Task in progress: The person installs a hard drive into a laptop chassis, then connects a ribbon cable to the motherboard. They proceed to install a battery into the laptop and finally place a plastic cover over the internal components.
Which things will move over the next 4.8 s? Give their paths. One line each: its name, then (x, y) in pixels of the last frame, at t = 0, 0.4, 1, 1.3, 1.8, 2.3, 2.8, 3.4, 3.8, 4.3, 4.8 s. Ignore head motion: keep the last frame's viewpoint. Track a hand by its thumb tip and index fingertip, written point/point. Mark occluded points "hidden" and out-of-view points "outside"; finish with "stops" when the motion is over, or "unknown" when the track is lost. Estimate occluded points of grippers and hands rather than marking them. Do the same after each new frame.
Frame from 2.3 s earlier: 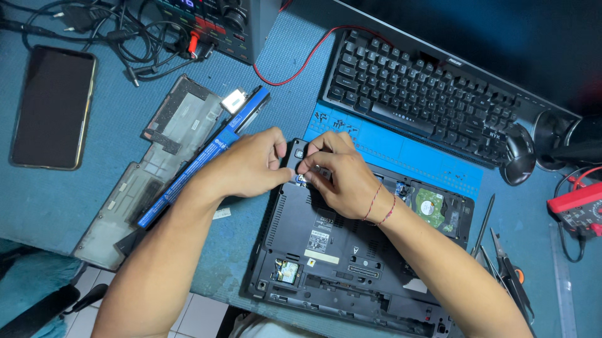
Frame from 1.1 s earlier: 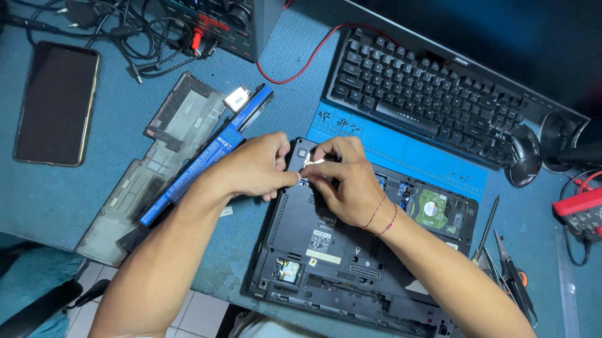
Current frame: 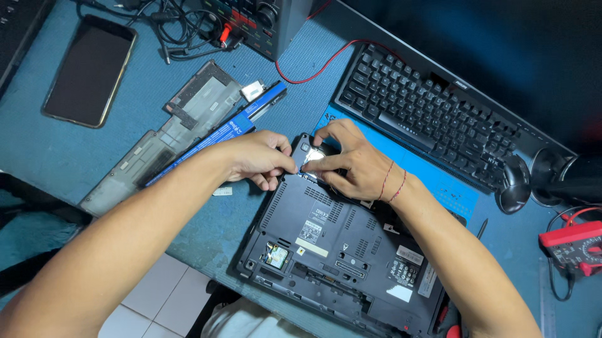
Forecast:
left hand: (303, 173)/(288, 161) (303, 169)/(289, 162) (301, 175)/(289, 163) (303, 173)/(285, 163) (304, 171)/(289, 160) (304, 170)/(289, 159) (305, 171)/(291, 160) (297, 171)/(287, 160) (311, 205)/(304, 173) (325, 211)/(306, 172) (331, 214)/(312, 176)
right hand: (317, 169)/(306, 169) (318, 170)/(304, 170) (321, 170)/(305, 170) (323, 171)/(311, 173) (313, 166)/(315, 136) (309, 165)/(311, 139) (306, 164)/(319, 147) (330, 154)/(324, 127) (441, 215)/(440, 185) (428, 220)/(435, 198) (435, 221)/(447, 198)

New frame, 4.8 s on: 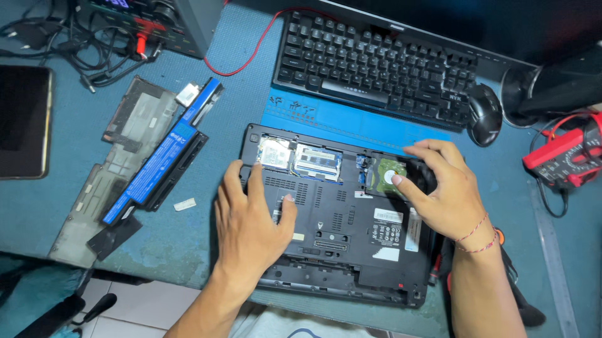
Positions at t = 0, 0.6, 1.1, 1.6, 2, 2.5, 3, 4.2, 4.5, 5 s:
long grey plastic cover panel: (113, 169) (113, 169) (113, 169) (113, 169) (113, 169) (113, 169) (117, 152) (91, 160) (75, 135) (245, 76)
blue and black laptop battery: (165, 160) (165, 160) (165, 160) (165, 160) (165, 160) (165, 160) (152, 172) (172, 161) (161, 168) (179, 155)
left hand: (287, 200)/(260, 167) (275, 198)/(261, 167) (230, 205)/(221, 179) (222, 213)/(226, 203) (222, 212)/(224, 206) (194, 219)/(201, 217) (106, 231)/(58, 216) (178, 198)/(142, 180) (126, 198)/(109, 178) (182, 99)/(177, 87)
right hand: (397, 178)/(404, 150) (473, 205)/(468, 188) (431, 213)/(425, 193) (392, 196)/(398, 195) (392, 196)/(399, 197) (292, 196)/(299, 188) (160, 106)/(146, 92) (117, 94)/(101, 88) (140, 73)/(117, 61) (339, 94)/(336, 77)

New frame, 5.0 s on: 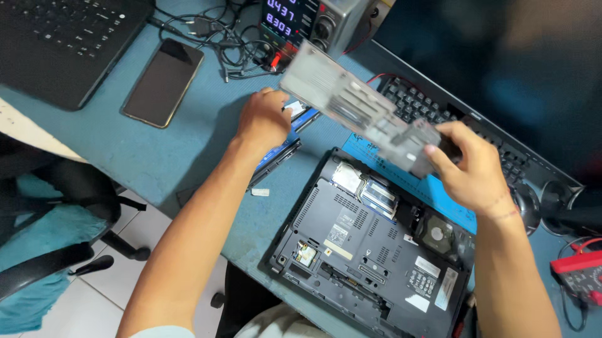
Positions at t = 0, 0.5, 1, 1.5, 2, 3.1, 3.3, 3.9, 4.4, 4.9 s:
long grey plastic cover panel: (362, 111) (431, 166) (436, 165) (433, 168) (433, 165) (416, 184) (421, 186) (428, 192) (442, 195) (406, 148)
small black part with white label: (294, 108) (301, 98) (297, 106) (297, 104) (283, 98) (288, 107) stops
left hand: (289, 110)/(287, 100) (292, 99)/(296, 95) (286, 106)/(300, 101) (285, 104)/(294, 97) (277, 102)/(277, 99) (351, 141)/(356, 135) (357, 145)/(359, 140) (371, 149)/(375, 140) (378, 150)/(380, 150) (344, 123)/(331, 120)
right hand: (429, 148)/(430, 136) (476, 213)/(475, 201) (483, 213)/(482, 201) (485, 216)/(487, 203) (487, 214)/(490, 200) (473, 213)/(491, 196) (484, 214)/(503, 200) (526, 240)/(491, 235) (560, 250)/(518, 225) (449, 227)/(446, 222)

